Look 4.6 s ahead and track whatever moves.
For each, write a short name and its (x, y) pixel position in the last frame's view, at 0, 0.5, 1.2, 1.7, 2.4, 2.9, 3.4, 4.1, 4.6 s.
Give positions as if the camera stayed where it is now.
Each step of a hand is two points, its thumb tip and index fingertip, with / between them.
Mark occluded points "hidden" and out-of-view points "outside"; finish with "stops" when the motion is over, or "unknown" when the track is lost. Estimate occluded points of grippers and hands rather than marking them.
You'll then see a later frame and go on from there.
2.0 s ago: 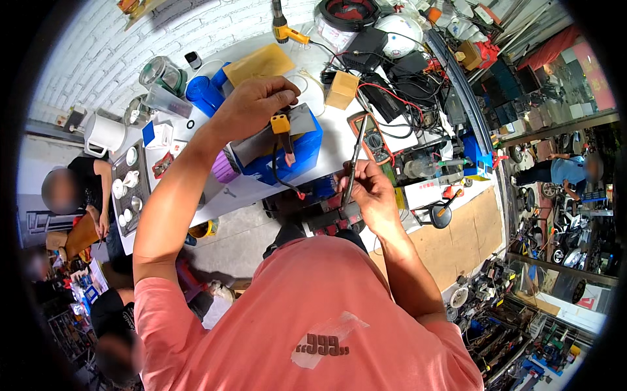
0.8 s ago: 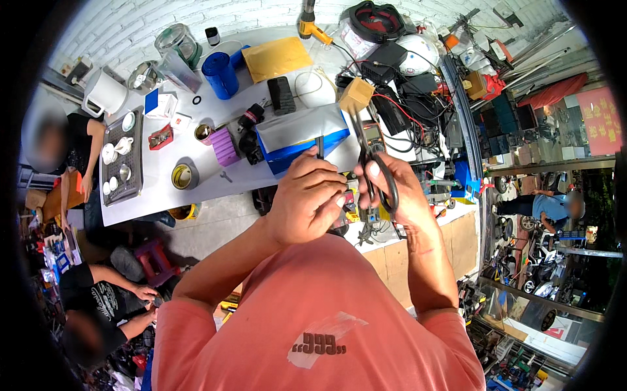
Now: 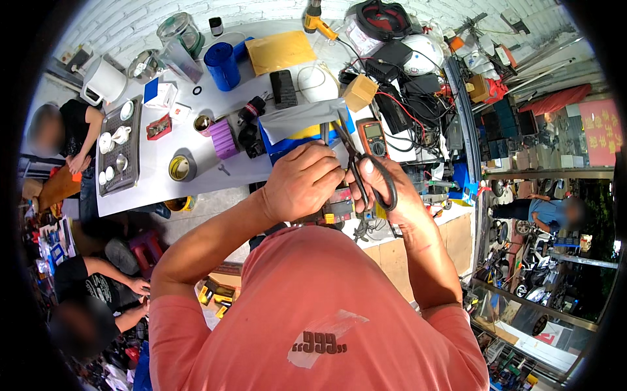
black-handled scissors: (359, 161) (368, 150) (353, 177) (357, 169) (348, 163) (341, 156) (342, 149) (333, 147) (336, 148)
blue battery pack with cables: (306, 133) (323, 136) (328, 128) (326, 130) (308, 137) (309, 138) (311, 139) (324, 132) (332, 127)
left hand: (334, 182)/(338, 173) (327, 137)/(325, 110) (315, 134)/(319, 119) (311, 133)/(318, 119) (314, 105)/(308, 106) (315, 104)/(310, 102) (317, 107)/(314, 105) (314, 125)/(318, 119) (313, 131)/(324, 124)
right hand: (361, 160)/(350, 181) (378, 145)/(355, 172) (359, 175)/(346, 199) (365, 165)/(343, 188) (363, 153)/(335, 184) (349, 145)/(330, 173) (344, 135)/(330, 179) (327, 141)/(333, 181) (330, 144)/(330, 177)

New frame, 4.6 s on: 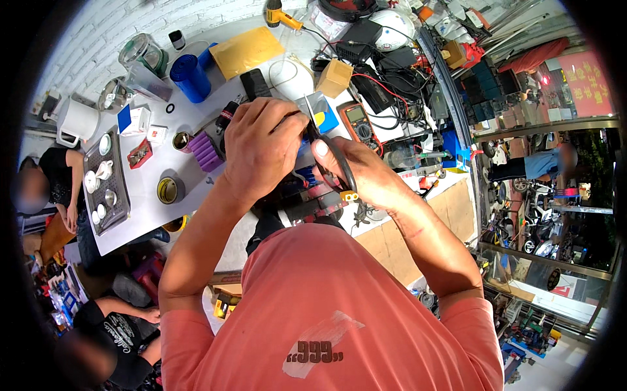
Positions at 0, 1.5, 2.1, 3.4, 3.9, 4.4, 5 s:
blue battery pack with cables: (312, 121) (312, 121) (313, 120) (297, 131) (288, 137) (307, 127) (310, 125)
left hand: (292, 129)/(303, 120) (299, 134)/(305, 124) (300, 132)/(304, 124) (287, 116)/(286, 105) (285, 113)/(286, 105) (299, 124)/(298, 123) (304, 134)/(304, 127)
right hand: (312, 141)/(320, 173) (318, 152)/(313, 179) (316, 154)/(320, 185) (320, 150)/(332, 145) (307, 162)/(293, 139) (336, 105)/(332, 105) (331, 113)/(327, 109)

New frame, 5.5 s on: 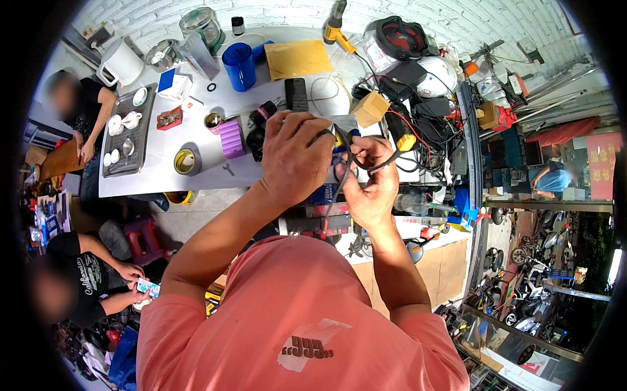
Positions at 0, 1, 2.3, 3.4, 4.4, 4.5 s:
left hand: (328, 146)/(328, 140) (341, 146)/(338, 129) (334, 129)/(329, 124) (329, 129)/(328, 124) (337, 140)/(335, 131) (336, 139)/(335, 130)
right hand: (335, 165)/(355, 141) (346, 139)/(347, 118) (347, 129)/(340, 119) (345, 140)/(340, 131) (348, 153)/(355, 118) (349, 155)/(355, 119)

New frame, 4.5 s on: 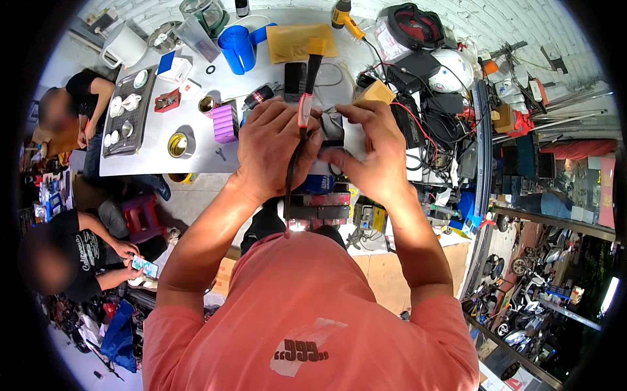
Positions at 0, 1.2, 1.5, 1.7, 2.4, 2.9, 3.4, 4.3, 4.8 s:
blue battery pack with cables: (325, 135) (323, 142) (324, 142) (325, 144) (324, 144) (323, 144) (319, 146) (321, 138) (326, 138)
left hand: (317, 134)/(315, 124) (318, 114)/(314, 112) (322, 124)/(318, 118) (321, 132)/(319, 125) (320, 133)/(312, 129) (316, 131)/(311, 128) (317, 128)/(309, 126) (319, 139)/(317, 123) (315, 144)/(315, 130)
right hand: (333, 151)/(341, 112) (348, 127)/(344, 118) (350, 132)/(345, 126) (348, 135)/(343, 132) (343, 137)/(340, 121) (338, 138)/(338, 114) (331, 133)/(330, 112) (324, 142)/(323, 131) (328, 152)/(323, 135)

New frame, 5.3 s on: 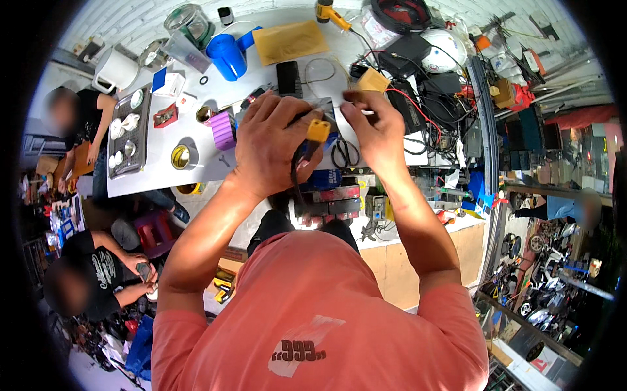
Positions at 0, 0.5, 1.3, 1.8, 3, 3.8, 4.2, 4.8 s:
blue battery pack with cables: (323, 129) (319, 131) (322, 126) (321, 130) (308, 132) (308, 138) (314, 136) (314, 142)
left hand: (315, 143)/(318, 114) (317, 146)/(318, 122) (317, 143)/(314, 125) (317, 143)/(315, 126) (314, 162)/(323, 100) (311, 162)/(330, 101) (319, 161)/(333, 106) (323, 167)/(343, 122)
right hand: (341, 109)/(342, 100) (331, 90)/(325, 97) (325, 94)/(321, 97) (317, 101)/(320, 105) (339, 106)/(339, 119) (336, 116)/(340, 124) (343, 114)/(344, 127) (341, 122)/(341, 127)

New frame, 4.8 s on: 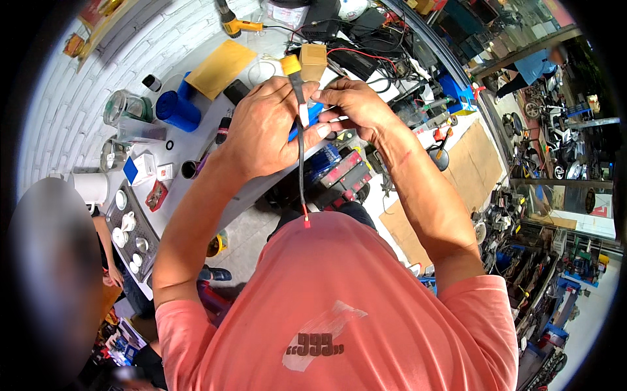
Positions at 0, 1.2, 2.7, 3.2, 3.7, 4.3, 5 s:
blue battery pack with cables: (302, 119) (285, 135) (272, 131) (276, 128) (277, 130) stops
left hand: (325, 129)/(316, 86) (299, 123)/(292, 62) (253, 61)/(258, 74) (276, 70)/(277, 84) (278, 77)/(285, 90) (280, 77)/(288, 90) (285, 88)/(290, 98)
right hand: (312, 93)/(314, 98) (298, 98)/(311, 98) (284, 98)/(288, 83) (284, 95)/(284, 85) (293, 106)/(289, 86) (300, 118)/(299, 87) (291, 97)/(295, 89)

